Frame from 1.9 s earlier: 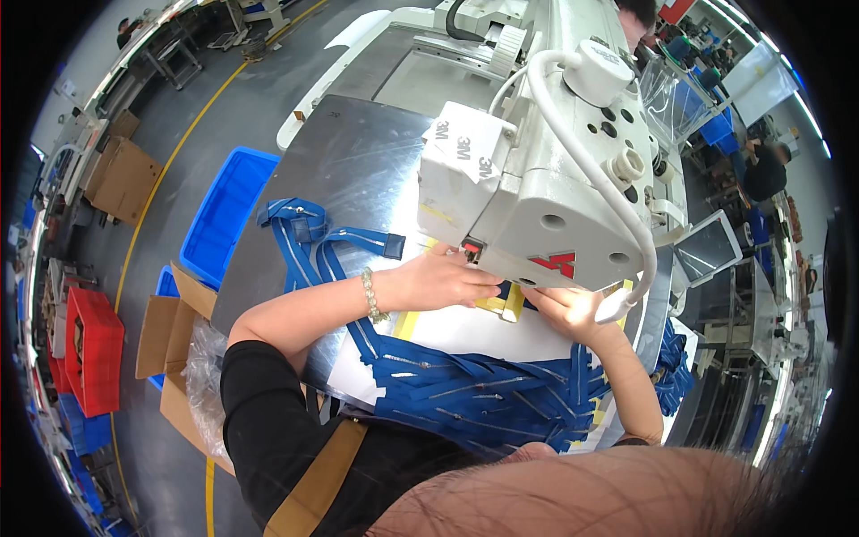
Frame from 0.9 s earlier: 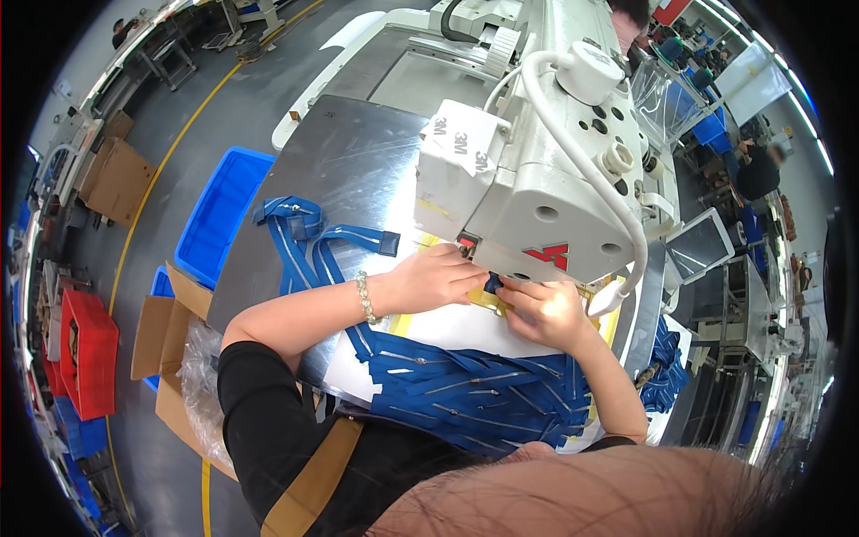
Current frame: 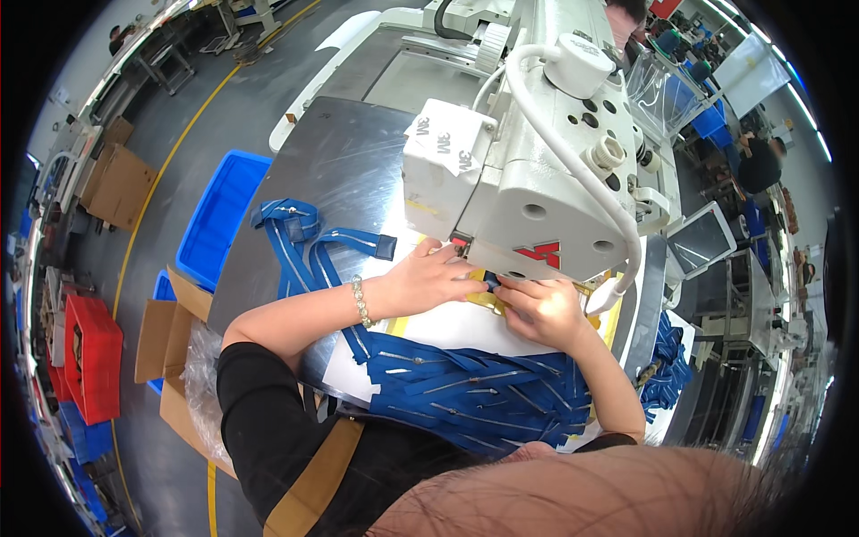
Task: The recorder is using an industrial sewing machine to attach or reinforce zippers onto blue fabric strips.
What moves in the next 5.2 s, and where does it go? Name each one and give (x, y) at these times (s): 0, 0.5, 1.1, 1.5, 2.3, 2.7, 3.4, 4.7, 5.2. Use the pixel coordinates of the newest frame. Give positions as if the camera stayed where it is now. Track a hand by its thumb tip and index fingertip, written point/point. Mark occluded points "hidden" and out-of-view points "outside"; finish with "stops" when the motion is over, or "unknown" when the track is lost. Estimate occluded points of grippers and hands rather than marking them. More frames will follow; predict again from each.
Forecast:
blue zipper with dark end tab: (568, 360) (569, 360) (567, 362) (571, 361) (565, 368) (565, 365) (563, 362) (555, 340) (559, 341)
left hand: (462, 300)/(482, 288) (463, 298)/(483, 278) (463, 297)/(486, 278) (464, 297)/(486, 276) (462, 297)/(488, 277) (459, 292)/(484, 276) (459, 289)/(486, 272) (464, 268)/(450, 246) (466, 272)/(451, 244)

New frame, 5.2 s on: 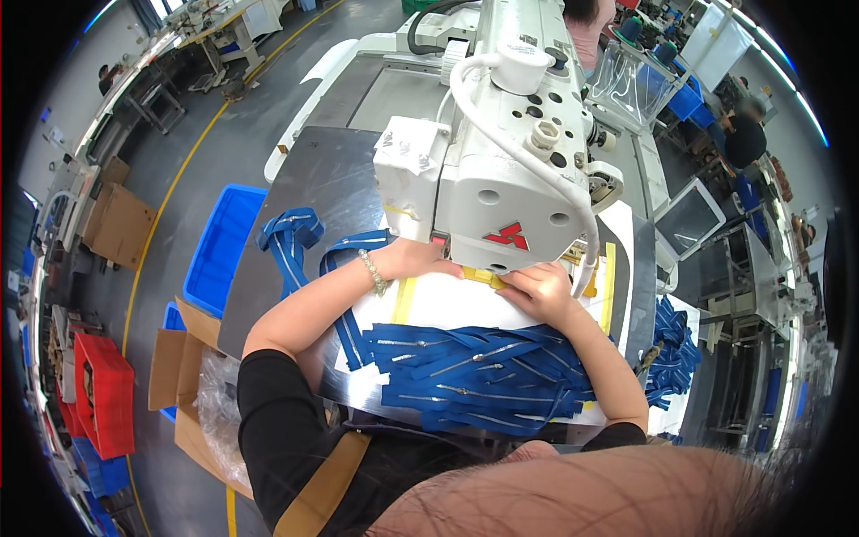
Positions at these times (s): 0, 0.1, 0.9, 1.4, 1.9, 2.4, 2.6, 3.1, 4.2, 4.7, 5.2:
blue zipper with dark end tab: (556, 333) (550, 335) (521, 286) (506, 286) (504, 287) (514, 313) (515, 314) (526, 332) (476, 337) (457, 326) (427, 324)
left hand: (459, 277)/(443, 254) (463, 277)/(455, 249) (454, 304)/(446, 265) (458, 301)/(447, 271) (462, 301)/(460, 289) (463, 304)/(471, 287) (464, 309)/(480, 291) (468, 312)/(492, 278) (471, 293)/(490, 288) (423, 267)/(437, 256) (408, 283)/(420, 271)
right hand: (503, 294)/(504, 278) (501, 292)/(505, 280) (511, 289)/(518, 266) (520, 300)/(515, 283) (514, 294)/(512, 279) (515, 319)/(510, 313) (521, 324)/(518, 322) (521, 340)/(516, 339) (484, 365)/(475, 353) (486, 362)/(473, 347) (481, 363)/(469, 346)

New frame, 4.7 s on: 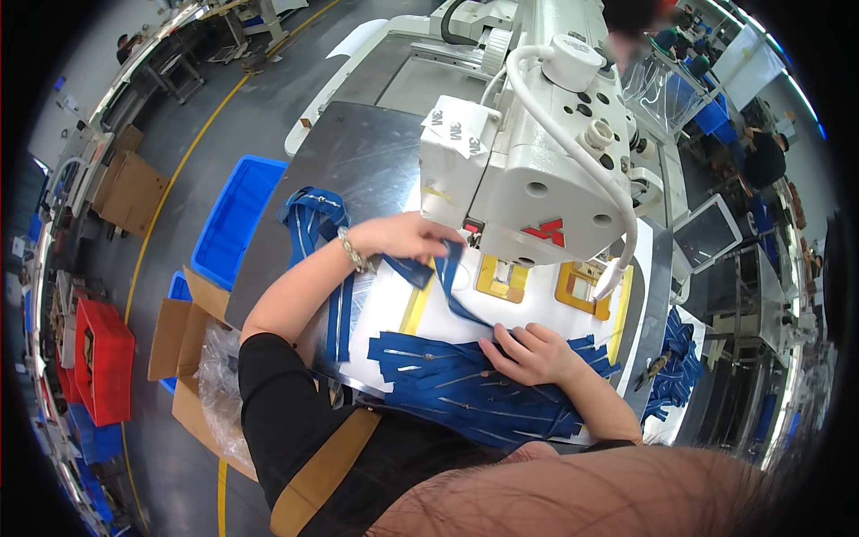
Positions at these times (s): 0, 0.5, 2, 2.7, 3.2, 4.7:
blue zipper with dark end tab: (472, 317) (443, 312) (350, 223) stops
pile of blue zippers: (481, 388) (481, 388) (493, 382) (501, 340) (489, 350) (493, 360)
left hand: (445, 255)/(459, 244) (429, 269)/(442, 259) (449, 422)/(469, 422) (450, 372)/(506, 328) (382, 324)/(389, 269) (288, 390)/(279, 377)
right hand: (500, 357)/(489, 340) (495, 357)/(485, 339) (516, 326)/(512, 314) (512, 403)/(524, 326) (511, 394)/(512, 339) (523, 392)/(524, 339)

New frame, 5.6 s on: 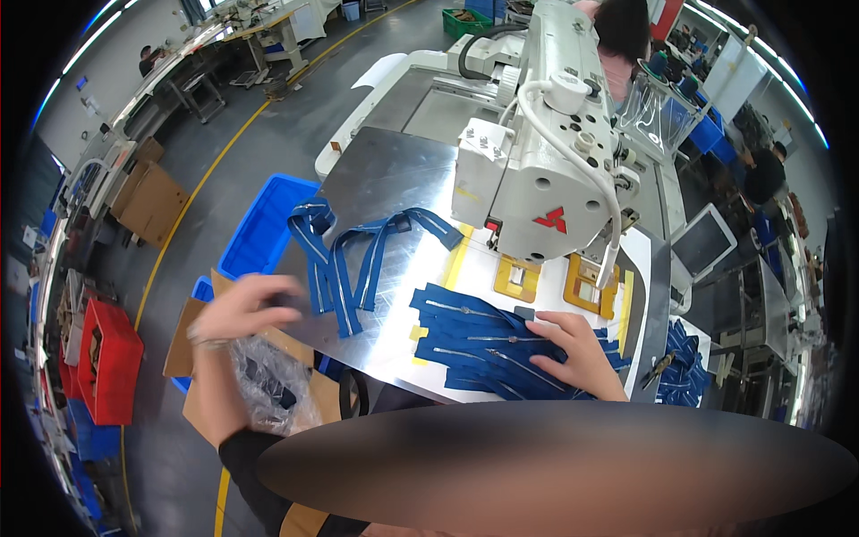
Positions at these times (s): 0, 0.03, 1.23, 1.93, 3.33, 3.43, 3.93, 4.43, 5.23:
stack of dark patches: (283, 299) (322, 302) (513, 324) stops
left hand: (297, 318)/(297, 303) (330, 324)/(331, 308) (522, 307)/(523, 282) (507, 318)/(531, 309) (522, 301)/(504, 298) (521, 302)/(503, 298) (513, 306)/(497, 298) (516, 300)/(498, 298) (517, 298)/(495, 296)
right hand: (538, 363)/(532, 325) (536, 359)/(530, 323) (532, 307)/(530, 305) (532, 305)/(536, 306) (521, 314)/(525, 305) (518, 316)/(524, 307) (521, 315)/(526, 313) (520, 311)/(523, 305) (517, 309)/(517, 302)

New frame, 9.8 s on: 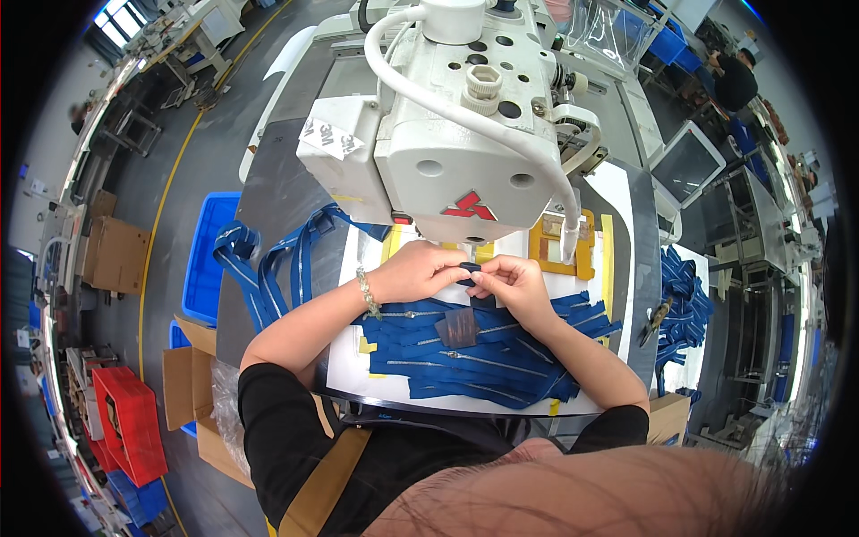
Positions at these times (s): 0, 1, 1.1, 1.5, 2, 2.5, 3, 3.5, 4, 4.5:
left hand: (466, 275)/(450, 274) (459, 281)/(442, 270) (455, 284)/(450, 267) (454, 282)/(458, 259) (451, 284)/(460, 260) stops
right hand: (476, 277)/(474, 276) (476, 259)/(477, 264) (475, 253)/(476, 259) (472, 248)/(477, 255) (470, 254)/(481, 261) (499, 282)/(482, 265) (500, 281)/(476, 264) (500, 277)/(477, 264) (510, 265)/(495, 253) (486, 375)/(495, 363)

